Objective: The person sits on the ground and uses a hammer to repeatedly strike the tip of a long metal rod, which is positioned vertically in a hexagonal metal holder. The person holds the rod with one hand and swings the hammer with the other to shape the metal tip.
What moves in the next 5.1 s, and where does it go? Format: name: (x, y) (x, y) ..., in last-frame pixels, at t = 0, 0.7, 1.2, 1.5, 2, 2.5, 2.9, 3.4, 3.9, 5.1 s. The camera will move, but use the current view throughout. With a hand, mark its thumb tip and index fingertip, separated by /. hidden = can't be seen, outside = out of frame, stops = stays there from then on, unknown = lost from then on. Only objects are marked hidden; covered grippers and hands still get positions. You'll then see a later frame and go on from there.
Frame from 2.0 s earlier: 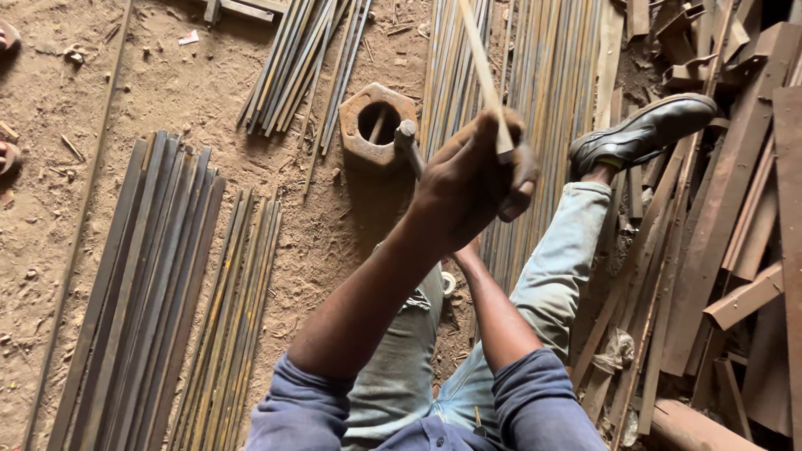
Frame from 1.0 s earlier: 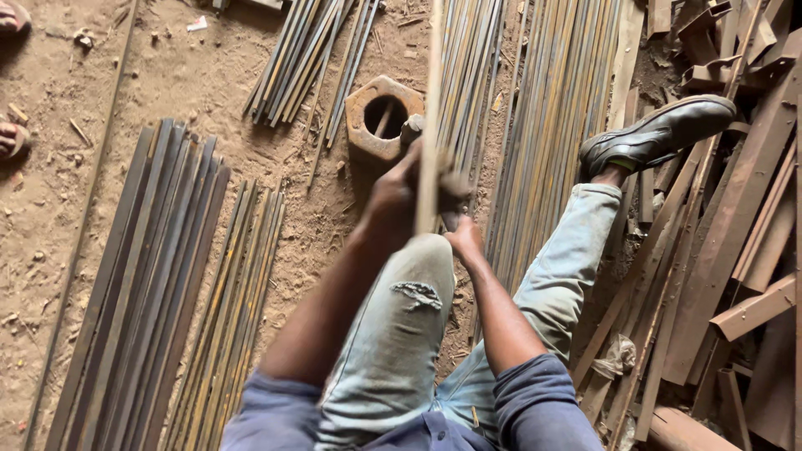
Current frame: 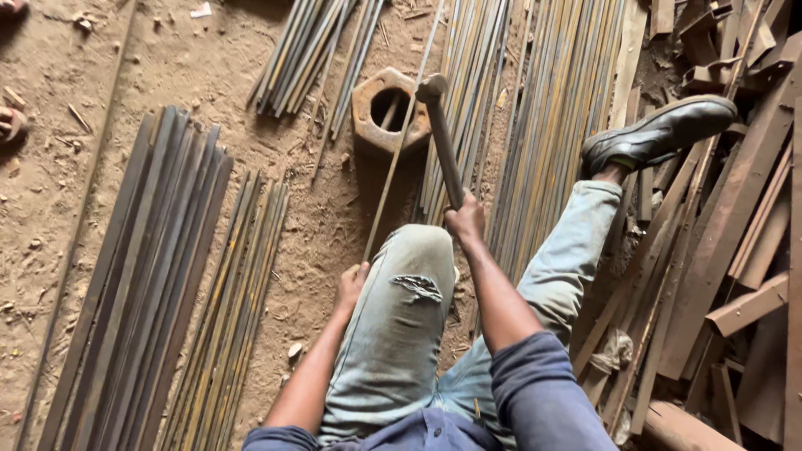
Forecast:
hammer: (442, 140) (440, 159) (449, 172) (449, 172) (429, 162) (435, 169) (433, 168) (461, 151) (430, 145) (436, 171)
long square metal rod: (405, 128) (500, 137) (568, 118) (585, 114) (558, 96) (401, 114) (404, 106) (413, 99) (376, 157) (394, 87)
left hand: (366, 262)/(366, 276) (477, 213)/(517, 181) (556, 151)/(596, 169) (574, 137)/(608, 179) (546, 123)/(578, 171) (348, 235)/(352, 251) (357, 204)/(356, 222) (357, 210)/(355, 210) (329, 253)/(331, 253) (356, 202)/(347, 181)
right hand: (454, 208)/(457, 193) (473, 196)/(493, 185) (523, 185)/(549, 185) (499, 167)/(525, 161) (444, 221)/(453, 213) (449, 232)/(454, 222) (447, 232)/(450, 222) (464, 223)/(468, 219) (459, 205)/(459, 191) (454, 236)/(457, 224)

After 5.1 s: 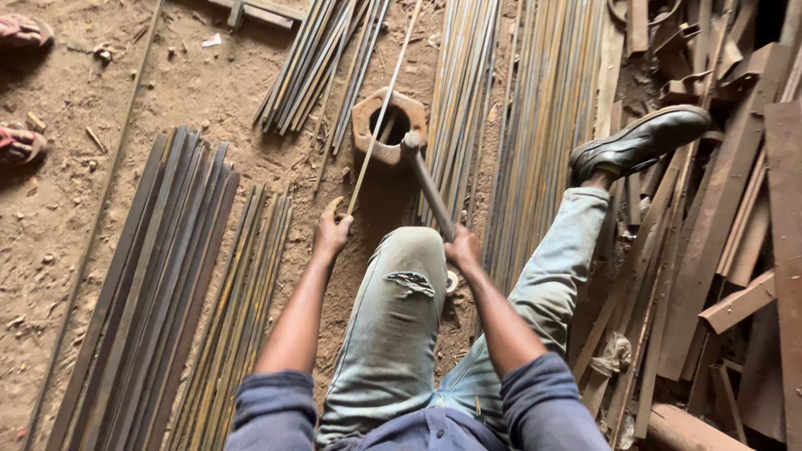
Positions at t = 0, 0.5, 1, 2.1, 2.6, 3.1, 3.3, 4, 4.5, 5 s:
hammer: (427, 184) (408, 216) (436, 265) (410, 222) (412, 219) (534, 163) (668, 117) (508, 119) (430, 185) (414, 166)
long square metal rod: (385, 106) (389, 104) (406, 112) (549, 75) (545, 70) (394, 124) (395, 133) (399, 110) (400, 109) (439, 103)
left hand: (351, 216)/(343, 196) (343, 242)/(341, 240) (349, 245)/(355, 257) (553, 129)/(611, 100) (535, 136)/(590, 114) (336, 252)/(343, 262) (352, 240)/(349, 246) (383, 182)/(383, 199) (384, 178)/(386, 196) (425, 176)/(448, 175)
right hand: (448, 246)/(451, 235) (434, 289)/(441, 276) (443, 303)/(452, 291) (437, 306)/(445, 292) (436, 306)/(444, 293) (507, 233)/(507, 237) (572, 191)/(577, 193) (460, 182)/(466, 185) (452, 242)/(455, 224) (440, 250)/(445, 243)

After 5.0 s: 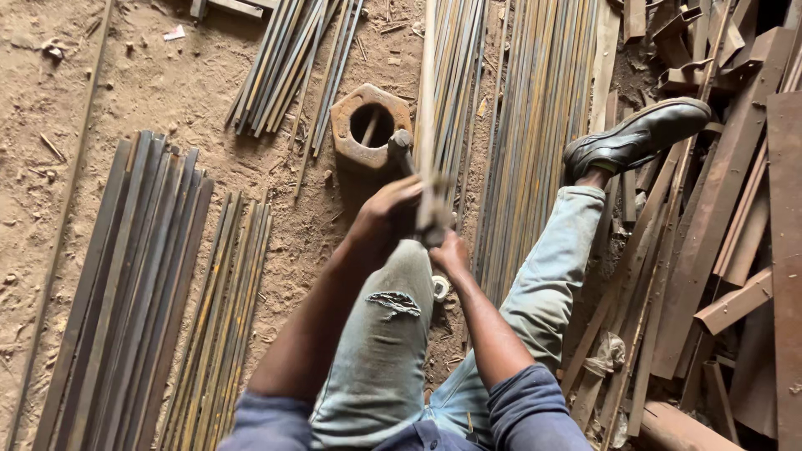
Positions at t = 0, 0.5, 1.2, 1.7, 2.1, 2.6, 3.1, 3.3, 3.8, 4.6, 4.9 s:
hammer: (406, 163) (409, 171) (413, 175) (421, 188) (424, 181) (451, 132) (421, 183) (423, 182) (409, 151) (411, 158) (403, 144)
long square metal rod: (429, 110) (508, 58) (516, 55) (397, 116) (379, 125) (393, 108) (390, 102) (399, 103) (487, 51) (510, 37) (456, 68)
left hand: (416, 189)/(441, 185) (491, 93)/(552, 87) (501, 78)/(551, 106) (378, 213)/(392, 229) (358, 228)/(365, 237) (382, 181)/(386, 200) (378, 180)/(380, 196) (388, 187)/(395, 201) (475, 68)/(513, 96) (493, 61)/(531, 79) (442, 125)/(474, 134)
right hand: (434, 249)/(440, 242) (428, 241)/(435, 237) (429, 247)/(438, 241) (424, 246)/(439, 237) (433, 245)/(436, 234) (436, 188)/(447, 180) (446, 239)/(452, 229) (435, 243)/(445, 233) stops

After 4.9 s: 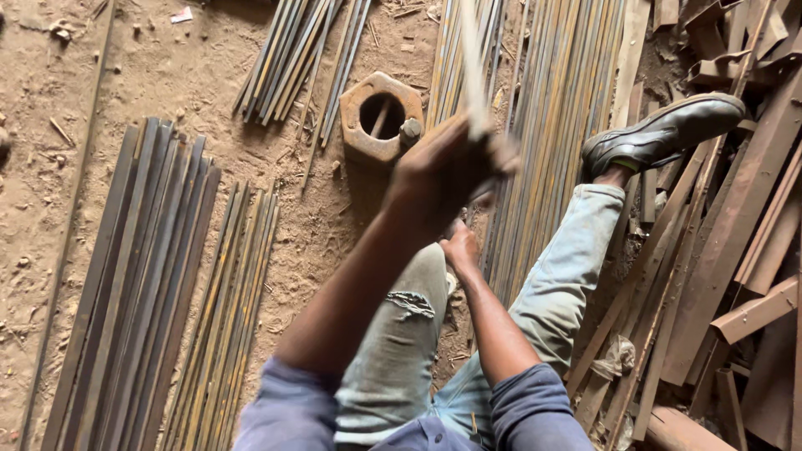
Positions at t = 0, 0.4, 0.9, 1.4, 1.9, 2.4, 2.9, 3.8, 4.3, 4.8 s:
hammer: (412, 135) (427, 173) (426, 173) (433, 149) (430, 164) (430, 173) (429, 161) (430, 172) (438, 175) (445, 172)
long square metal rod: (472, 65) (375, 114) (387, 87) (390, 89) (394, 86) (398, 100) (490, 109) (586, 85) (401, 96) (377, 169)
left hand: (455, 125)/(488, 135) (349, 226)/(354, 239) (371, 159)/(364, 170) (372, 156)/(368, 171) (374, 160)/(371, 168) (353, 217)/(353, 215) (471, 215)/(496, 222) (572, 137)/(614, 166) (356, 204)/(359, 212) (322, 340)/(316, 338)
right hand: (444, 238)/(450, 225) (442, 236)/(447, 224) (438, 236)/(440, 226) (435, 223)/(440, 214) (448, 231)/(449, 220) (440, 236)/(450, 222) (446, 235)/(452, 224) (445, 237)/(450, 227) (452, 237)/(453, 229) (459, 236)/(462, 224)

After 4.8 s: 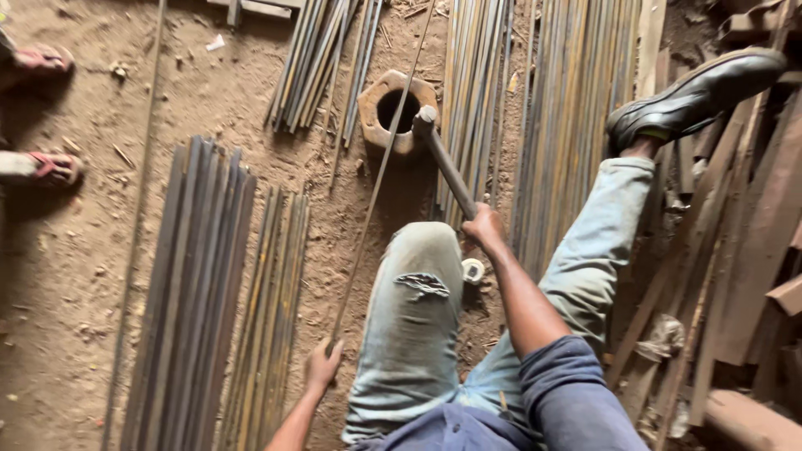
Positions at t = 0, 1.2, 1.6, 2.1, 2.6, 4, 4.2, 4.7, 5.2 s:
hammer: (447, 164) (409, 176) (417, 198) (422, 278) (428, 252) (422, 267) stops
long square metal rod: (382, 169) (318, 269) (257, 368) hidden hidden hidden hidden hidden hidden
long square metal rod: hidden hidden hidden hidden hidden (490, 171) (486, 168) (494, 145) (509, 127)
left hand: (344, 338)/(339, 337) (291, 380)/(295, 392) (258, 411)/(255, 425) (248, 362)/(243, 362) (426, 278)/(425, 268) (432, 236)/(421, 212) (408, 186)/(404, 169) (427, 181)/(422, 162) (491, 429)/(479, 380)
right hand: (467, 225)/(470, 214) (448, 218)/(454, 216) (455, 239)/(454, 235) (435, 289)/(439, 289) (435, 293)/(442, 292) (478, 264)/(487, 261) (474, 265)/(484, 261) (481, 232)/(476, 234) (488, 233)/(485, 248)

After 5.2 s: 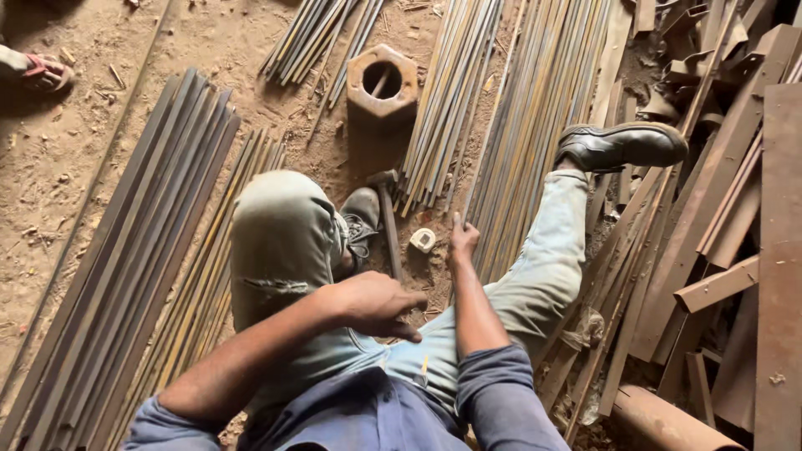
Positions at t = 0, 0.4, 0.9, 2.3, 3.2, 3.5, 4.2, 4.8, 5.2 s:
hammer: (388, 223) (388, 223) (388, 223) (393, 226) (419, 96) outside outside (401, 120) hidden
long square metal rod: (493, 113) (485, 88) (438, 24) outside (383, 77) (378, 87) (380, 103) (372, 65) (436, 74)
left hand: (419, 341)/(418, 304) (318, 97)/(326, 73) (427, 126)/(422, 149) (432, 19)/(467, 41) (352, 156)/(355, 156) (342, 187)/(347, 190) (334, 228)/(334, 227) (350, 162)/(355, 172) (414, 17)/(447, 41)
right hand: (457, 209)/(453, 224) (449, 208)/(442, 221) (447, 106)/(421, 113) (388, 252)/(392, 246) (452, 152)/(439, 160) (452, 91)/(448, 83) (440, 50)/(435, 43) (419, 160)/(432, 156) (438, 167)/(448, 164)

